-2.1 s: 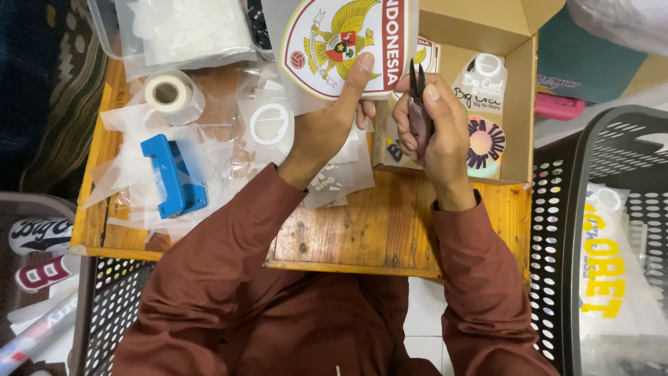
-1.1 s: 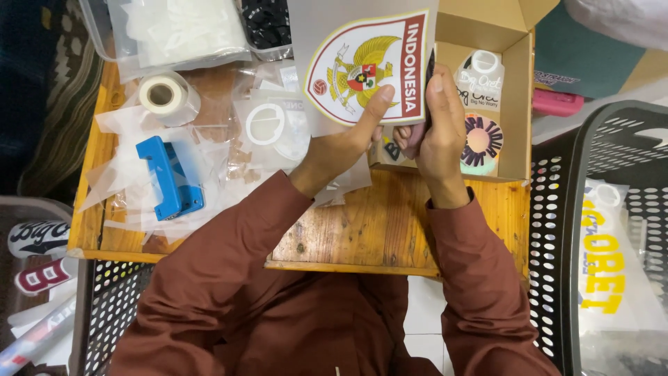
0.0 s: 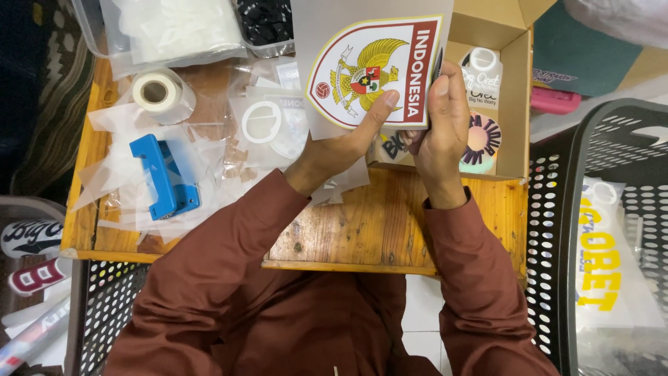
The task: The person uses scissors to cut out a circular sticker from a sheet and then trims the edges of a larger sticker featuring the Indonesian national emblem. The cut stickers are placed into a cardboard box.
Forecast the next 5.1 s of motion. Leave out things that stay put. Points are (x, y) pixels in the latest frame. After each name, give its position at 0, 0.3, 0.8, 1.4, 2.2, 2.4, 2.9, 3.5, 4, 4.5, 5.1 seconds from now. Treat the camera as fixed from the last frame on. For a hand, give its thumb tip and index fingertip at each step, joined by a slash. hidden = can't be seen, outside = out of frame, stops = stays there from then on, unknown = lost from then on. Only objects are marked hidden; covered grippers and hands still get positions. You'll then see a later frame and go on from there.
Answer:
Indonesia emblem sticker sheet: (368, 76) (368, 77) (370, 78) (369, 79) (372, 82) (373, 82) (377, 89) (379, 90) (381, 93) stops
thread snip scissors: (433, 92) (433, 92) (432, 92) (432, 92) (433, 93) (434, 93) (440, 89) (441, 90) (442, 89) stops
left hand: (397, 98)/(397, 64) (397, 100)/(399, 65) (397, 100)/(397, 64) (399, 100)/(397, 65) (400, 106)/(400, 71) (401, 108)/(399, 71) (406, 112)/(409, 74) (405, 117)/(408, 82) (407, 120)/(410, 82) stops
right hand: (440, 83)/(423, 67) (440, 86)/(427, 68) (439, 82)/(423, 68) (439, 83)/(422, 67) (441, 82)/(425, 70) (442, 82)/(424, 71) (446, 80)/(432, 77) (449, 80)/(433, 78) (450, 80)/(433, 75) stops

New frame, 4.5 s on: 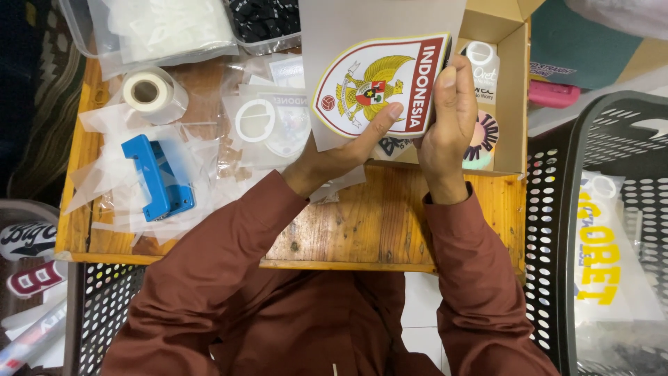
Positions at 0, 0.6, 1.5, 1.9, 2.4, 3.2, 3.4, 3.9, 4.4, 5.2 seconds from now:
Indonesia emblem sticker sheet: (374, 89) (377, 91) (379, 93) (373, 87) (331, 49) (385, 35) (379, 30) (352, 14) (337, 6) (358, 20)
thread snip scissors: (438, 84) (441, 80) (444, 77) (441, 78) (467, 85) (486, 78) (479, 78) (464, 84) (402, 90) (416, 89)
left hand: (403, 114)/(405, 80) (404, 117)/(408, 78) (404, 119)/(410, 88) (402, 113)/(408, 79) (362, 67)/(355, 77) (375, 74)/(379, 71) (381, 79)/(385, 69) (357, 52)/(359, 49) (349, 46)/(348, 41) (364, 60)/(365, 59)
right hand: (446, 74)/(430, 73) (449, 73)/(430, 72) (452, 72)/(435, 69) (448, 75)/(430, 71) (451, 86)/(436, 113) (459, 54)/(458, 54) (451, 56)/(449, 58) (500, 64)/(450, 68) (411, 72)/(381, 76) (424, 75)/(418, 101)

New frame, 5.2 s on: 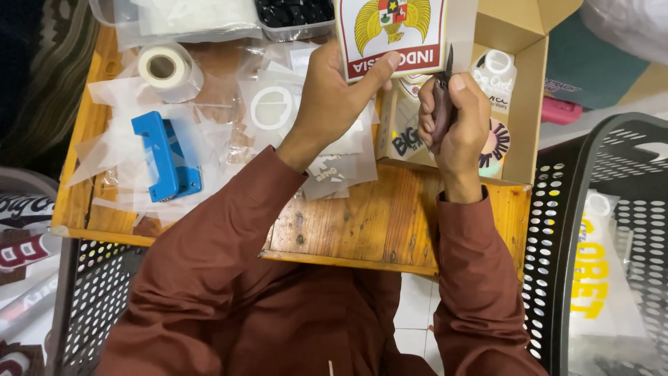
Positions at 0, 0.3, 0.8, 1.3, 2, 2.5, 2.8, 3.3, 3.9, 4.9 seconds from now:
left hand: (397, 57)/(395, 56) (398, 57)/(395, 51) (396, 56)/(397, 37) stops

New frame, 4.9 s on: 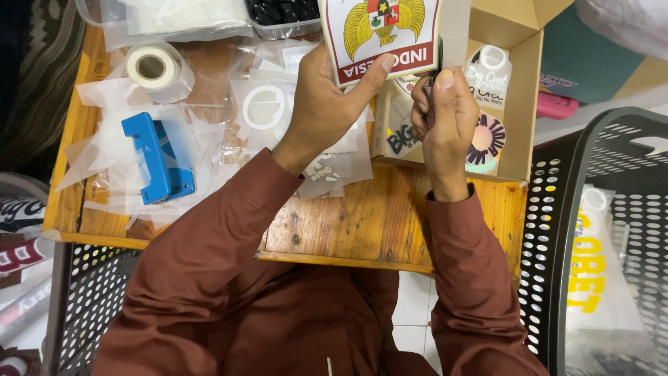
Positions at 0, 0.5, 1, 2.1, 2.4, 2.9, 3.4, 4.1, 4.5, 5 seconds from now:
Indonesia emblem sticker sheet: (385, 16) (385, 16) (378, 10) (386, 26) (386, 25) (375, 19) (392, 32) stops
left hand: (391, 60)/(390, 36) (393, 62)/(389, 37) (386, 46)/(378, 35) (393, 60)/(385, 39) (393, 58)/(385, 37) (387, 52)/(378, 38) (396, 65)/(390, 39) (401, 72)/(390, 42) stops
right hand: (443, 75)/(433, 101) (444, 75)/(432, 102) (437, 75)/(426, 101) (443, 72)/(420, 83) (441, 73)/(424, 85) (441, 73)/(417, 73) (446, 71)/(433, 96) (449, 75)/(440, 99) (446, 77)/(437, 100) (445, 76)/(433, 95)

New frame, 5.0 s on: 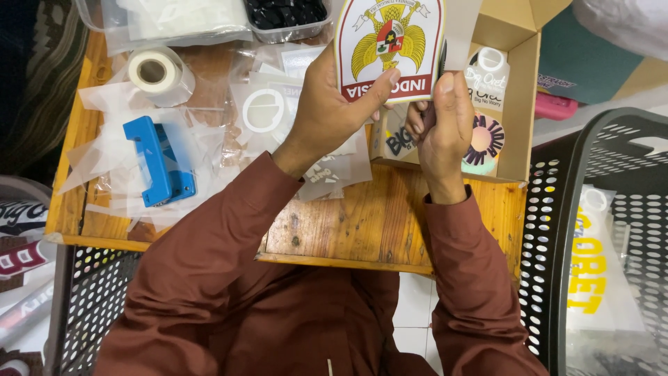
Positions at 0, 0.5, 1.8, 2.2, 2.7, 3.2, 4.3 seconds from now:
left hand: (398, 77)/(388, 42) (396, 77)/(387, 42) (400, 81)/(386, 48) (394, 73)/(373, 5) (398, 77)/(399, 25) stops
right hand: (442, 78)/(430, 97) (443, 79)/(432, 100) (445, 78)/(425, 77) (439, 77)/(421, 81) (439, 78)/(426, 88) (440, 80)/(426, 85) (443, 80)/(424, 82)

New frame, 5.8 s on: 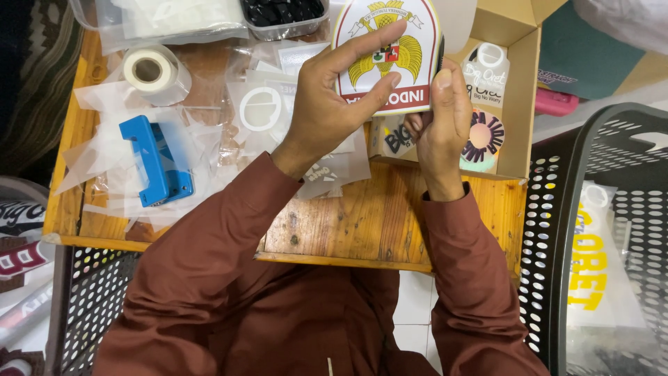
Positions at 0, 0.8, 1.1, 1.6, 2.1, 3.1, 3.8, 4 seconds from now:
Indonesia emblem sticker sheet: (388, 49) (390, 52) (389, 52) (391, 54) (391, 55) (392, 58) (393, 59) (395, 62)
left hand: (397, 77)/(399, 27) (399, 81)/(402, 30) (398, 82)/(401, 30) (398, 82)/(404, 33) (399, 84)/(404, 37) (401, 88)/(408, 39) (400, 88)/(410, 42) (401, 91)/(412, 45)
right hand: (441, 76)/(420, 73) (445, 75)/(422, 71) (445, 76)/(424, 69) (448, 75)/(422, 70) (450, 74)/(426, 64) (451, 74)/(430, 63) stops

